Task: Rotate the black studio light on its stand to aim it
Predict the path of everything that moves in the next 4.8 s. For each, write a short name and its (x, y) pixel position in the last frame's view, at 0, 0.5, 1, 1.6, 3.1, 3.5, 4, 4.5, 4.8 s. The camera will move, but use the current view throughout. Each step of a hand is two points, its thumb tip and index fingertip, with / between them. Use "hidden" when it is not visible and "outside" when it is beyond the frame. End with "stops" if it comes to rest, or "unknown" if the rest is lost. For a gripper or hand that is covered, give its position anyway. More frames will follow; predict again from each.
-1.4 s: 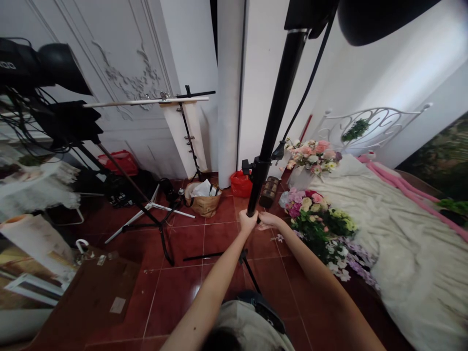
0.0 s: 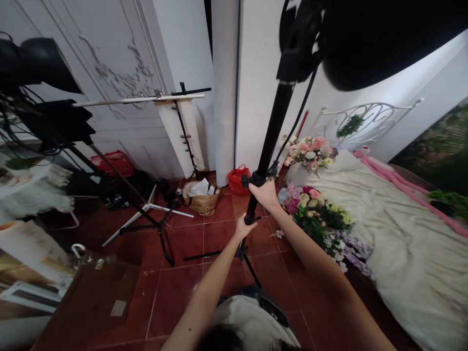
black dome lamp on tripod stand: (265, 161) (259, 181) (258, 185) (258, 186) (258, 187) (257, 187) (259, 207) hidden hidden
right hand: (249, 182)/(253, 181) (246, 206)/(247, 201) (248, 215)/(251, 207) (263, 229)/(257, 221) (253, 211)/(253, 216) (270, 257)/(264, 255) outside outside unknown

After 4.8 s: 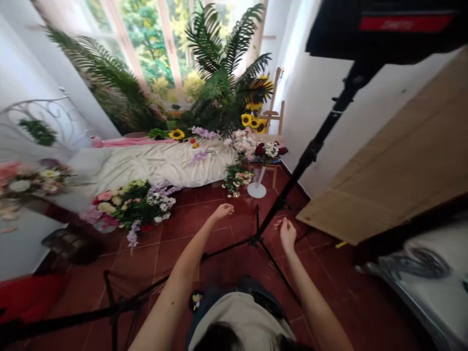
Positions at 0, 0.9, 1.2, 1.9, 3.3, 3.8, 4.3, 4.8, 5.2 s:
black ZHEYU studio light on tripod stand: (325, 130) (321, 125) (317, 126) (313, 126) (304, 163) (301, 169) (298, 171) (299, 170) (301, 170)
left hand: (235, 208)/(234, 209) (303, 185)/(297, 190) (300, 184)/(296, 189) (300, 184)/(296, 189) (299, 198)/(293, 196) (296, 199)/(293, 198) (297, 199)/(294, 197) (300, 195)/(294, 198) (300, 195)/(294, 197)
right hand: (284, 219)/(278, 223) (299, 203)/(302, 206) (300, 201)/(300, 206) (304, 201)/(295, 208) (293, 183)/(294, 180) (295, 191)/(293, 185) (305, 199)/(307, 192) (301, 218)/(302, 206) (304, 209)/(301, 202)

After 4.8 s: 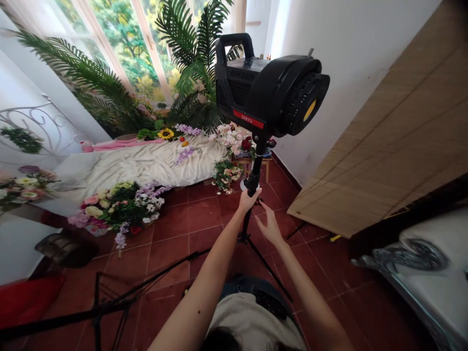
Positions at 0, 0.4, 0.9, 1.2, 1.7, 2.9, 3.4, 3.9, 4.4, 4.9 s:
right hand: (258, 216)/(260, 202) (261, 206)/(261, 198) (263, 197)/(260, 207) (260, 201)/(262, 202) (262, 203)/(262, 203) (254, 207)/(257, 209) unknown

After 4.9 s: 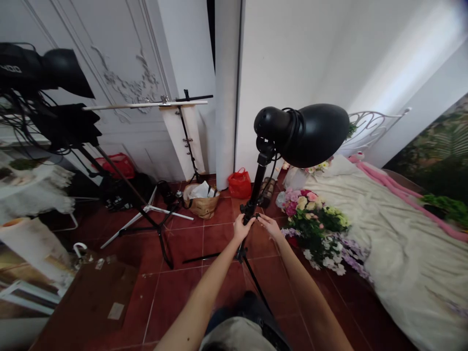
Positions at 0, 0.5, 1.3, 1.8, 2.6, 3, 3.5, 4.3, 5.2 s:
black dome lamp on tripod stand: (258, 182) (258, 183) (258, 184) (257, 177) (266, 147) stops
left hand: (254, 219)/(250, 216) (254, 219)/(250, 216) (254, 219)/(251, 216) (250, 221)/(249, 214) (258, 202)/(255, 207) (260, 199)/(256, 206) (260, 199)/(257, 206) stops
right hand: (258, 218)/(258, 215) (259, 220)/(258, 214) (257, 234)/(261, 219) (244, 206)/(245, 205) (251, 166)/(255, 166) (265, 219)/(262, 213) (262, 209)/(260, 207) unknown

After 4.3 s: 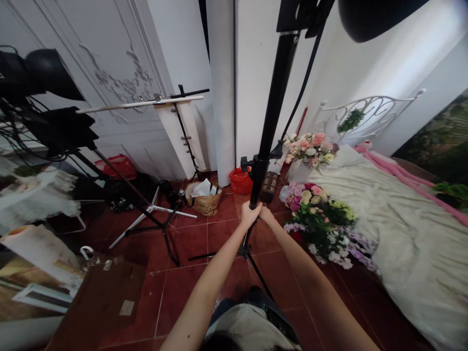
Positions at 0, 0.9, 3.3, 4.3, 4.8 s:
black dome lamp on tripod stand: (265, 149) (264, 148) (265, 204) hidden hidden
left hand: (262, 204)/(259, 208) (262, 204)/(259, 208) (287, 276)/(278, 263) unknown

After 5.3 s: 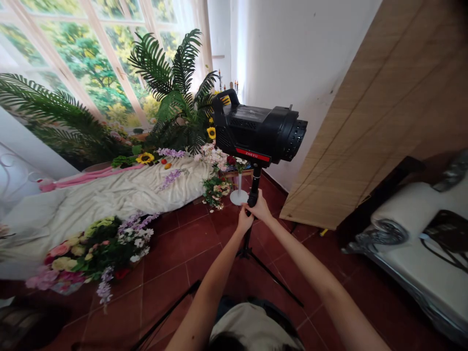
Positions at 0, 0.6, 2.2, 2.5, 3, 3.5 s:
black ZHEYU studio light on tripod stand: (256, 181) (260, 172) (265, 140) stops
left hand: (255, 212)/(252, 204) (255, 207)/(253, 199) (258, 200)/(257, 205) stops
right hand: (245, 205)/(253, 190) (243, 192)/(249, 193) (261, 226)/(260, 213) (267, 215)/(263, 210) (264, 218)/(261, 212) (260, 213)/(261, 219)

